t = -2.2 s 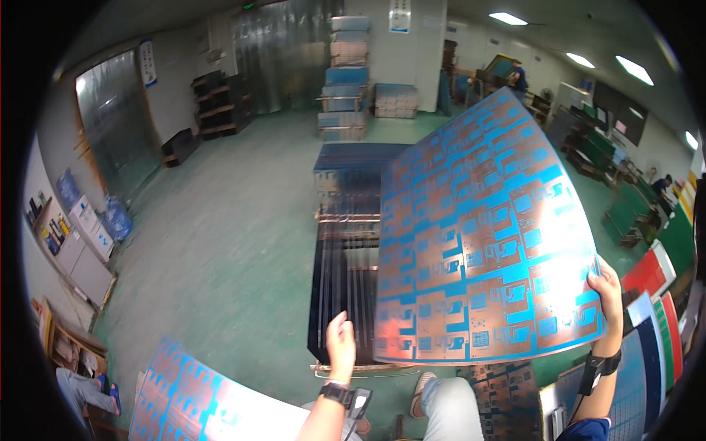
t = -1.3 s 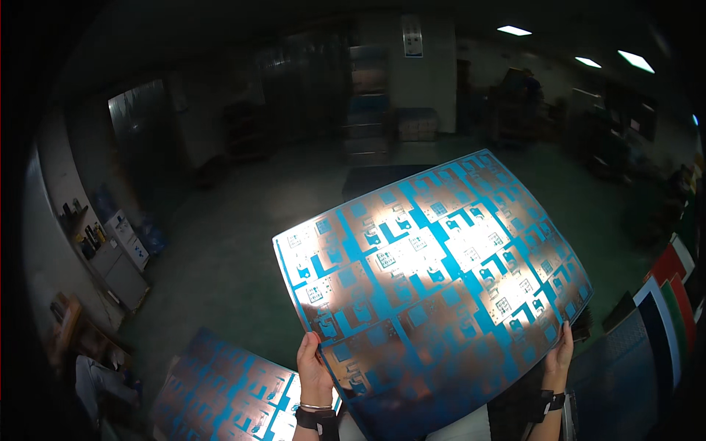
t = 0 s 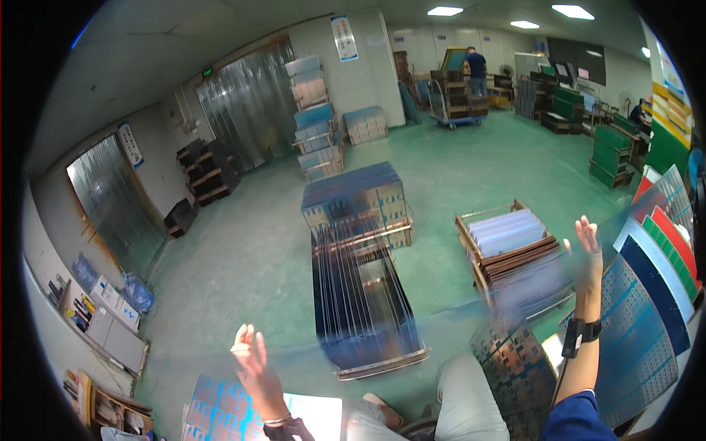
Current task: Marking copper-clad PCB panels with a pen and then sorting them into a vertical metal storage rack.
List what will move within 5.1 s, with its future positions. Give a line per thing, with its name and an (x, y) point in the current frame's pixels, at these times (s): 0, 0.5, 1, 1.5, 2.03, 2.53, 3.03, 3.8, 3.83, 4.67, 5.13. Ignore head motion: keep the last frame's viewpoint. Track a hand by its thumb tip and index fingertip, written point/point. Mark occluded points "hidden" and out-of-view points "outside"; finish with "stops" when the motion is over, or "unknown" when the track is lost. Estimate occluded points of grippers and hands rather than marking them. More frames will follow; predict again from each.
blue-patterned copper PCB panel: (425, 334) (452, 317) (440, 319) (433, 315) (434, 305) (410, 286) (414, 287) (505, 286) (503, 291) (398, 325) (383, 323)
left hand: (238, 348)/(237, 331) (291, 356)/(308, 340) (308, 372)/(303, 349) (314, 373)/(304, 351) (307, 372)/(304, 354) (289, 354)/(301, 359) (301, 359)/(311, 364) (403, 400)/(413, 414) (403, 406)/(413, 420) (414, 424)/(422, 426) (399, 418)/(409, 429)
right hand: (600, 234)/(593, 224) (587, 284)/(577, 276) (588, 302)/(576, 294) (582, 302)/(572, 295) (584, 309)/(574, 298) (567, 315)/(558, 305) (567, 321)/(552, 316) outside/(554, 432) outside/(548, 438) (405, 379)/(407, 359) (399, 341)/(398, 300)

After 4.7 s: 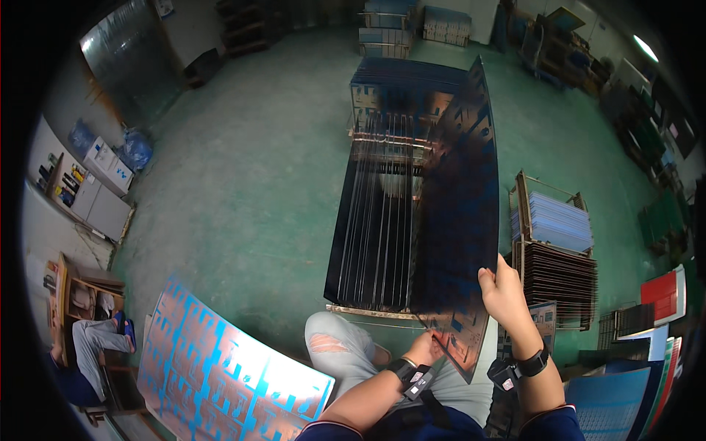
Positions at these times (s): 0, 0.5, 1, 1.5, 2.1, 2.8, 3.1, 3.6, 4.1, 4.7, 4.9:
blue-patterned copper PCB panel: (461, 215) (454, 208) (450, 201) (446, 205) hidden hidden hidden hidden hidden hidden hidden
blue-patterned copper PCB panel: hidden hidden hidden hidden (427, 214) (565, 215) (536, 227) (544, 247) (556, 205) (536, 233) (521, 244)
left hand: (432, 328)/(441, 332) (438, 317)/(440, 331) (405, 275)/(404, 253) (402, 276)/(405, 255) (409, 273)/(406, 247) (402, 249)/(411, 261) (356, 243)/(365, 260) (330, 227)/(342, 251) (360, 250)/(369, 246) (296, 255)/(312, 269) (277, 266)/(293, 273)
right hand: (486, 271)/(487, 250) (480, 230)/(486, 188) (468, 223)/(472, 187) (435, 245)/(444, 217) (423, 260)/(426, 239) (643, 330)/(645, 303) (604, 338)/(597, 324) (611, 307)/(601, 302) (603, 312)/(597, 309) (611, 342)/(617, 319) (605, 352)/(614, 324)

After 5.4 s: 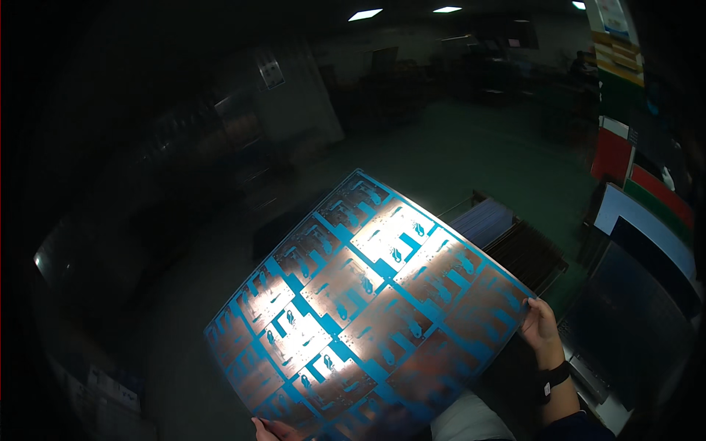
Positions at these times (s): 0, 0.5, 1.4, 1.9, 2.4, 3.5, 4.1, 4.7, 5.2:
blue-patterned copper PCB panel: (362, 314) (344, 331) (337, 394) (343, 355) (322, 314) (331, 303) (329, 300) (329, 291) (356, 234)
left hand: (256, 421)/(273, 424) (241, 423)/(263, 431) (205, 382)/(206, 381) (217, 376)/(226, 366) (269, 411)/(288, 390) (244, 413)/(259, 418) (234, 408)/(250, 413) (225, 394)/(241, 398) (203, 370)/(201, 360)
right hand: (532, 301)/(520, 294) (510, 296)/(503, 297) (542, 239)/(535, 227) (521, 260)/(510, 252) (458, 319)/(448, 296) (521, 272)/(508, 253) (513, 273)/(500, 254) (479, 258)/(472, 272) (502, 233)/(487, 239)

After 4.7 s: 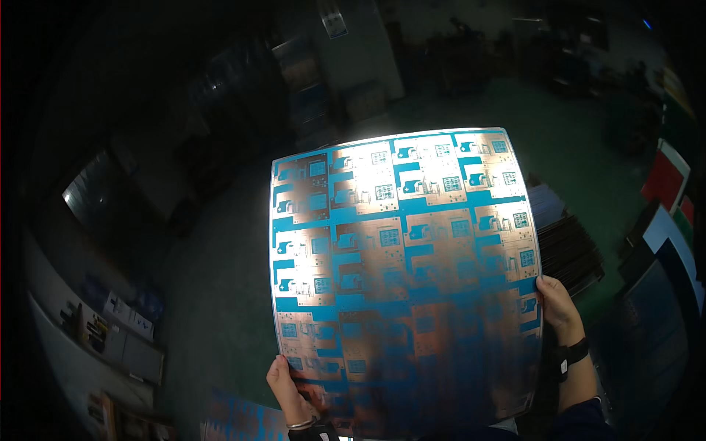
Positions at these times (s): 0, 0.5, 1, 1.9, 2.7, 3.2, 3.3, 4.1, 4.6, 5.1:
blue-patterned copper PCB panel: (406, 276) (438, 224) (422, 196) (433, 275) (420, 272) (397, 290) (396, 280) (439, 315) (421, 329) (425, 297)
left hand: (278, 355)/(293, 360) (262, 331)/(259, 320) (316, 333)/(329, 322) (280, 366)/(293, 375) (267, 367)/(281, 379) (250, 361)/(260, 359) (251, 363)/(260, 360) (268, 347)/(285, 325) (294, 360)/(290, 333) (305, 367)/(302, 339)
right hand: (539, 275)/(528, 286) (564, 261)/(551, 262) (541, 281)/(531, 277) (570, 305)/(565, 281) (584, 274)/(565, 271) (562, 244)/(554, 238) (569, 244)/(563, 237) (587, 284)/(579, 275) (597, 303)/(586, 293) (584, 309)/(575, 305)

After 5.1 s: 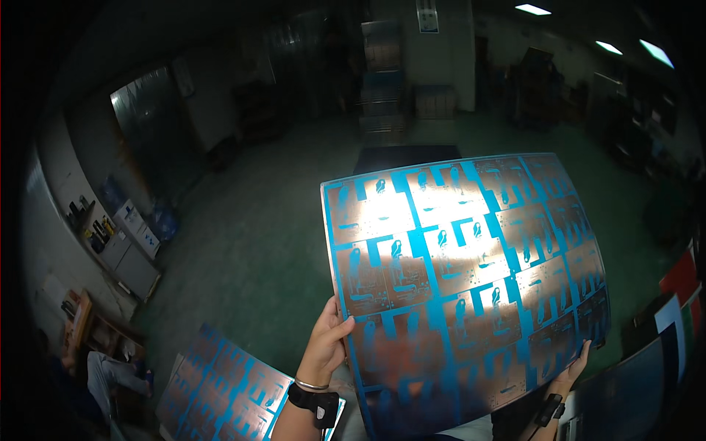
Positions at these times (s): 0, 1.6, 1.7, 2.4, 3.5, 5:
blue-patterned copper PCB panel: (469, 281) (532, 193) (535, 190) (458, 268) (438, 267) hidden
left hand: (351, 313)/(349, 289) (443, 310)/(451, 314) (446, 314)/(455, 318) (432, 361)/(441, 364) (416, 322)/(409, 316) (285, 330)/(313, 302)
right hand: (588, 339)/(581, 333) (565, 368)/(572, 345) (570, 365)/(574, 345) (470, 319)/(472, 294) (438, 312)/(439, 286) (521, 329)/(509, 319)

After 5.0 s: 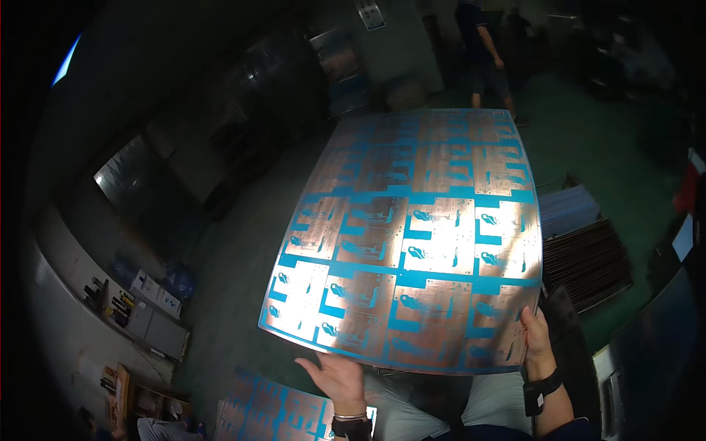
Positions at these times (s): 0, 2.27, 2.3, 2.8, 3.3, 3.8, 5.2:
blue-patterned copper PCB panel: (410, 237) (411, 263) (411, 263) (394, 301) (387, 277) (390, 189) (421, 206)
left hand: (296, 358)/(315, 327) (261, 340)/(279, 352) (260, 338)/(277, 350) (234, 307)/(232, 299) (252, 308)/(263, 290) (318, 300)/(337, 285) (289, 332)/(307, 338)
right hand: (527, 306)/(514, 298) (595, 232)/(590, 237) (592, 224)/(586, 227) (625, 185)/(621, 176) (589, 231)/(572, 225) (532, 270)/(530, 242) (590, 280)/(583, 300)

